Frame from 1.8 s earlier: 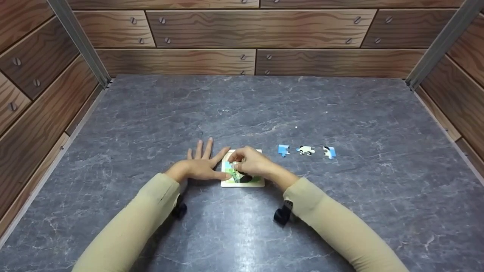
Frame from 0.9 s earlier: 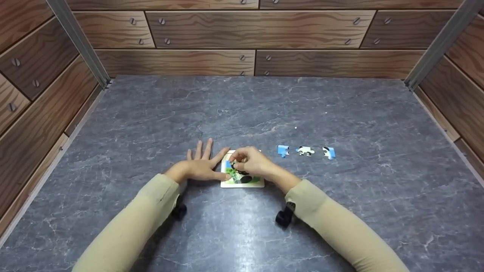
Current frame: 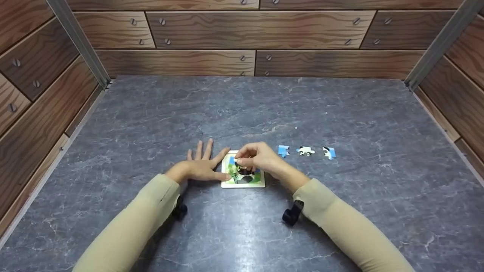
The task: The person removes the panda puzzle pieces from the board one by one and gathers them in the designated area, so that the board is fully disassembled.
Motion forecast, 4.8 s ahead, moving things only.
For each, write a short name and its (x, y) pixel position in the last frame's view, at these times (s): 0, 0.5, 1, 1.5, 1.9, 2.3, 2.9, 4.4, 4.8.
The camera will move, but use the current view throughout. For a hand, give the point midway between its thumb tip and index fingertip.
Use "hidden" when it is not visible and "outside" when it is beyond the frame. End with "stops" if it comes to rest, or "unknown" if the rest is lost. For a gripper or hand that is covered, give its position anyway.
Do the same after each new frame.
blue and green puzzle piece: (235, 164) (249, 164) (275, 165) (287, 170) stops
right hand: (244, 164) (258, 164) (283, 165) (295, 168) (295, 169) (288, 168) (260, 165) (249, 166) (250, 163)

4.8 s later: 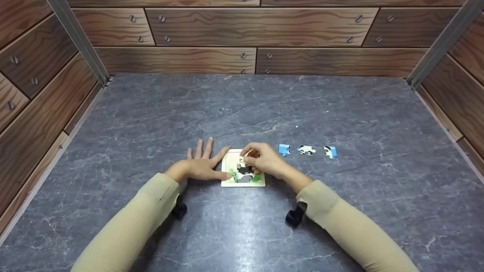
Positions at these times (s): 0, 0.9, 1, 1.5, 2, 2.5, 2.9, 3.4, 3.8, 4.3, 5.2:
black and white puzzle piece: (244, 165) (246, 166) (248, 166) (254, 165) (267, 165) (297, 163) (310, 166) (314, 170) stops
right hand: (250, 162) (252, 161) (253, 161) (260, 162) (274, 160) (304, 160) (317, 162) (320, 167) (322, 167) (317, 164) (278, 163)

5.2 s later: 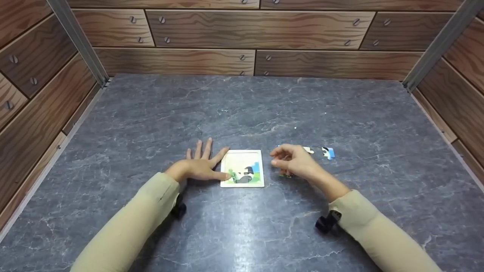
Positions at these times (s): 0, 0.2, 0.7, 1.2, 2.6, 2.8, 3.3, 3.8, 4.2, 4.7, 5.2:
blue, black and white puzzle piece: (253, 167) (253, 167) (253, 167) (253, 166) (257, 166) (259, 166) (268, 166) (283, 167) (302, 167) (325, 168) (336, 172)
right hand: (277, 163) (269, 163) (259, 169) (257, 169) (264, 165) (266, 165) (274, 165) (289, 164) (307, 165) (329, 167) (342, 169)

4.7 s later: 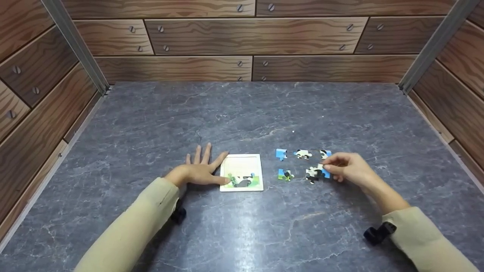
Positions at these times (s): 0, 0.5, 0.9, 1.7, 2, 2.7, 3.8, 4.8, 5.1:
blue, black and white puzzle piece: (323, 171) (334, 174) stops
right hand: (327, 169) (340, 171) (338, 169) (301, 169) (284, 171) (253, 175) (239, 180) stops

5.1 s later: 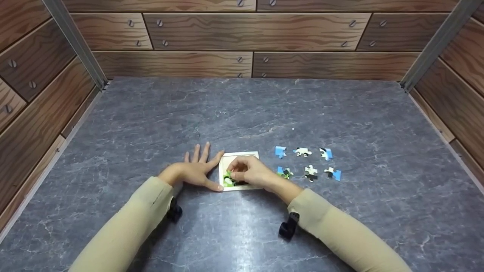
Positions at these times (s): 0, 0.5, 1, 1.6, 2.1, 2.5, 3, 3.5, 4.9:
green corner puzzle piece: (228, 180) (229, 180) (230, 179) (242, 176) (266, 175) (279, 186) (286, 192) stops
right hand: (237, 177) (238, 179) (241, 177) (251, 174) (276, 174) (289, 186) (295, 192) (296, 192) (250, 174)

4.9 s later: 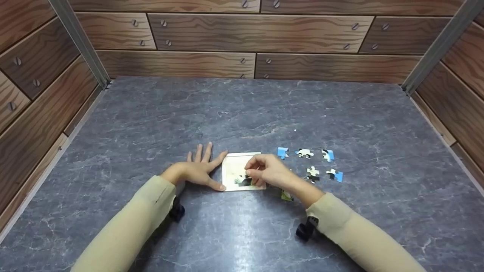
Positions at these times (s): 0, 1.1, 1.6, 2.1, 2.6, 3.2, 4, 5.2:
black and green puzzle piece: (244, 182) (243, 182) (244, 182) (244, 179) (252, 178) (278, 181) (311, 189) (314, 194)
right hand: (253, 175) (247, 182) (250, 181) (252, 179) (259, 177) (283, 180) (317, 189) (310, 185)

